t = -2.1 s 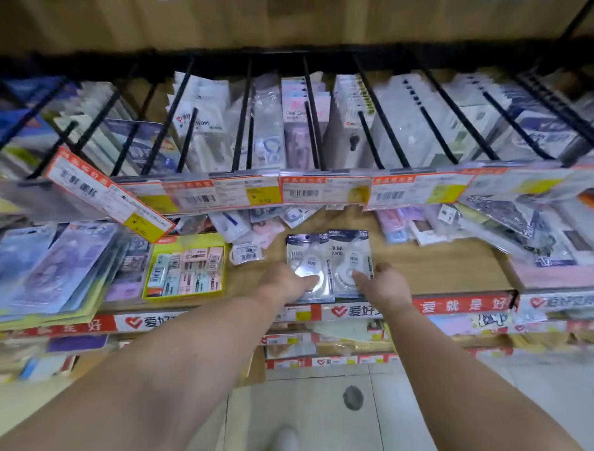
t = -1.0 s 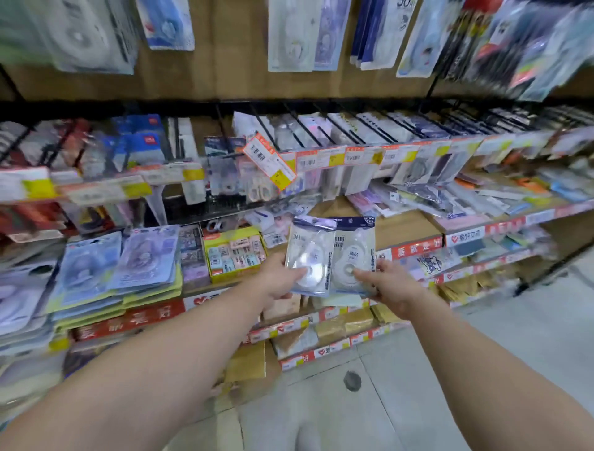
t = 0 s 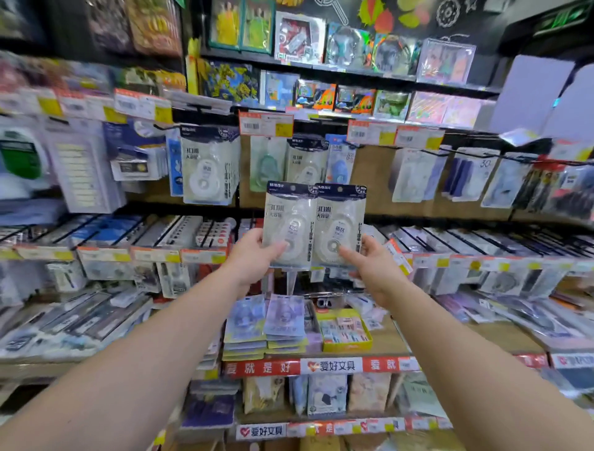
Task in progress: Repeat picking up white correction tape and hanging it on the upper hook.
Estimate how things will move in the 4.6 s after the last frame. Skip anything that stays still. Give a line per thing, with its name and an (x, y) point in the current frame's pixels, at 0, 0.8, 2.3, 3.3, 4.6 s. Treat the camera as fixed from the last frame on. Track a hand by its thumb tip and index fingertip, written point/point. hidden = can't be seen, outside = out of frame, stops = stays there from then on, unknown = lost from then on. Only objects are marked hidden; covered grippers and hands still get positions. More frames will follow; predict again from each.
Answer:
white correction tape pack: (289, 226) (271, 178) (273, 186) (274, 190) (280, 197)
white correction tape pack: (339, 226) (314, 176) (314, 173) (315, 175) (306, 169)
left hand: (287, 241)/(281, 236) (270, 192)/(264, 189) (270, 202)/(267, 197) (271, 209)/(270, 204) (275, 215)/(270, 209)
right hand: (338, 244)/(342, 238) (317, 189)/(317, 189) (320, 185)/(317, 184) (322, 185)/(318, 185) (314, 183)/(324, 192)

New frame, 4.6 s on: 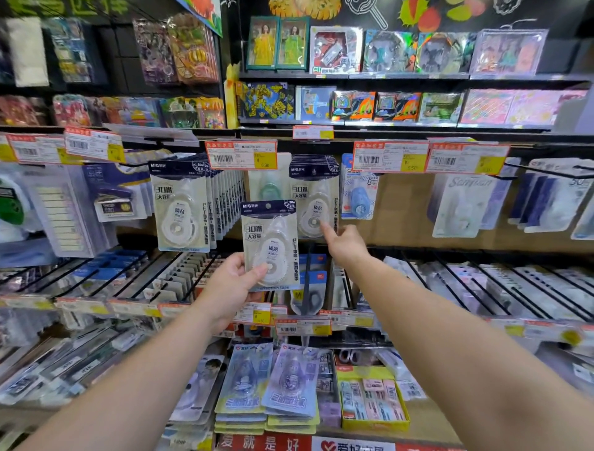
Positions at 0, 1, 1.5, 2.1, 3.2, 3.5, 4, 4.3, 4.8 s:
white correction tape pack: (270, 245) (312, 216) (311, 214) (314, 207) (310, 203) stops
left hand: (267, 266)/(264, 256) (308, 236)/(296, 230) (307, 230)/(296, 229) (307, 232)/(295, 229) (324, 301)/(302, 287) (380, 373)/(359, 344) (428, 433)/(403, 406) (475, 425)/(444, 396) (486, 409)/(456, 400)
right hand: (323, 219)/(339, 228) (325, 238)/(331, 253) (324, 232)/(327, 238) (326, 227)/(329, 238) (355, 308)/(379, 297) (412, 376)/(441, 365) outside (537, 445)/(553, 446) (525, 420)/(540, 426)

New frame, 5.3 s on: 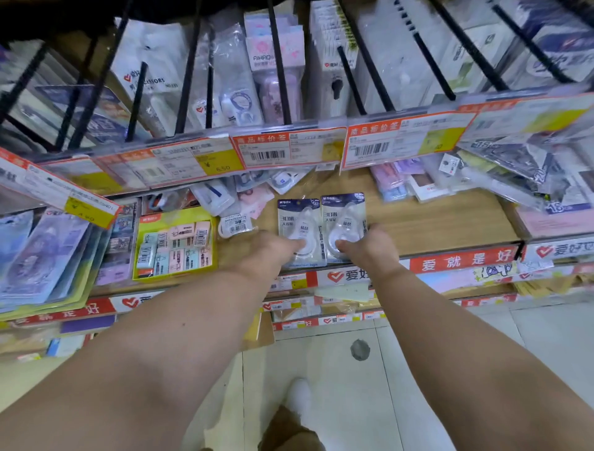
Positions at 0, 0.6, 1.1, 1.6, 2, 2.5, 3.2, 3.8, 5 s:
white correction tape pack: (301, 232) (293, 224) (194, 274) outside outside hidden hidden hidden outside
white correction tape pack: (345, 228) (341, 224) (247, 278) outside outside hidden hidden hidden outside
left hand: (307, 242)/(279, 246) (292, 234)/(282, 230) (180, 296)/(179, 274) outside outside unknown
right hand: (338, 241)/(367, 236) (338, 238)/(354, 238) (247, 301)/(262, 291) outside outside unknown

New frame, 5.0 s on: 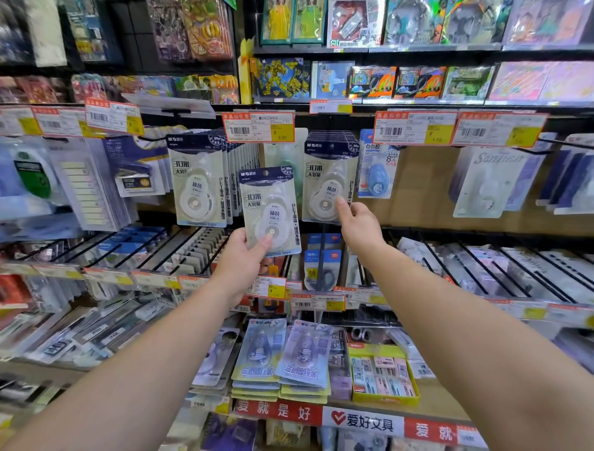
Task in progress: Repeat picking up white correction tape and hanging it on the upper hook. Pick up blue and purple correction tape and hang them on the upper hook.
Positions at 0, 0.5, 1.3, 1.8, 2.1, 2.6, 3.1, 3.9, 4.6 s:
white correction tape pack: (270, 211) (269, 216) (313, 205) (327, 194) (328, 190) (329, 189) stops
left hand: (269, 234)/(266, 230) (268, 237)/(264, 233) (308, 237)/(293, 228) (320, 220)/(305, 215) (320, 216)/(306, 212) (318, 216)/(304, 210) (318, 215)/(291, 191) (315, 249)/(293, 241) (242, 369)/(233, 341)
right hand: (341, 194)/(344, 205) (347, 214)/(354, 221) (326, 243)/(334, 264) (337, 224)/(341, 241) (336, 220)/(337, 233) (338, 219)/(341, 240) (333, 214)/(348, 210) (336, 254)/(356, 245) (295, 376)/(316, 361)

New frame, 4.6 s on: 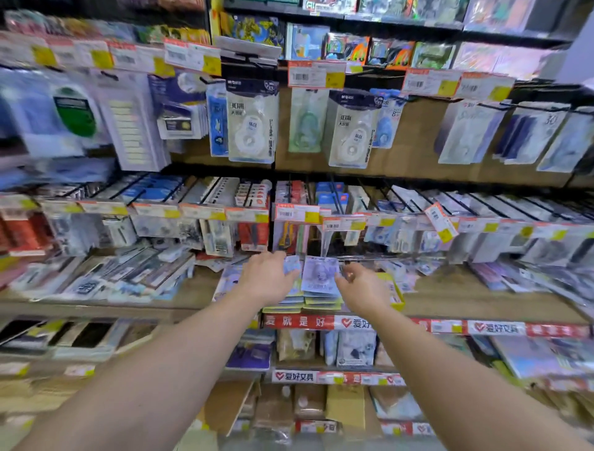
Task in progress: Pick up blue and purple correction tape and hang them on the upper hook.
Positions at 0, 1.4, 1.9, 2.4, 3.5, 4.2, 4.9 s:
blue correction tape pack: (291, 272) (291, 272) (283, 268) (295, 266) (432, 289) outside outside
purple correction tape pack: (321, 275) (321, 275) (323, 276) (332, 269) (497, 303) outside outside
left hand: (297, 267)/(280, 254) (287, 270)/(268, 278) (287, 276)/(264, 276) (291, 274)/(286, 276) (425, 298)/(419, 293) outside outside/(575, 226)
right hand: (335, 271)/(345, 266) (326, 273)/(341, 273) (328, 278)/(335, 284) (336, 276)/(336, 275) (498, 316)/(490, 306) outside outside

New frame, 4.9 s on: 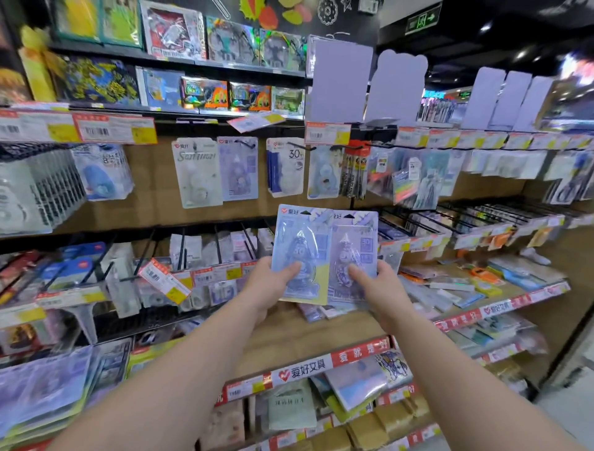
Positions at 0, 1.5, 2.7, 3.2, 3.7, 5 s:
blue correction tape pack: (302, 254) (239, 226) (207, 224) (201, 220) (203, 216) (258, 185)
purple correction tape pack: (353, 257) (290, 212) (258, 186) (250, 178) (244, 172) (255, 136)
left hand: (302, 259)/(293, 261) (242, 232)/(231, 235) (207, 233)/(201, 233) (203, 228)/(193, 232) (204, 223)/(194, 226) (257, 197)/(245, 194)
right hand: (348, 264)/(353, 263) (294, 216)/(294, 212) (264, 191)/(266, 189) (256, 185)/(261, 194) (251, 178)/(257, 186) (266, 204)/(274, 200)

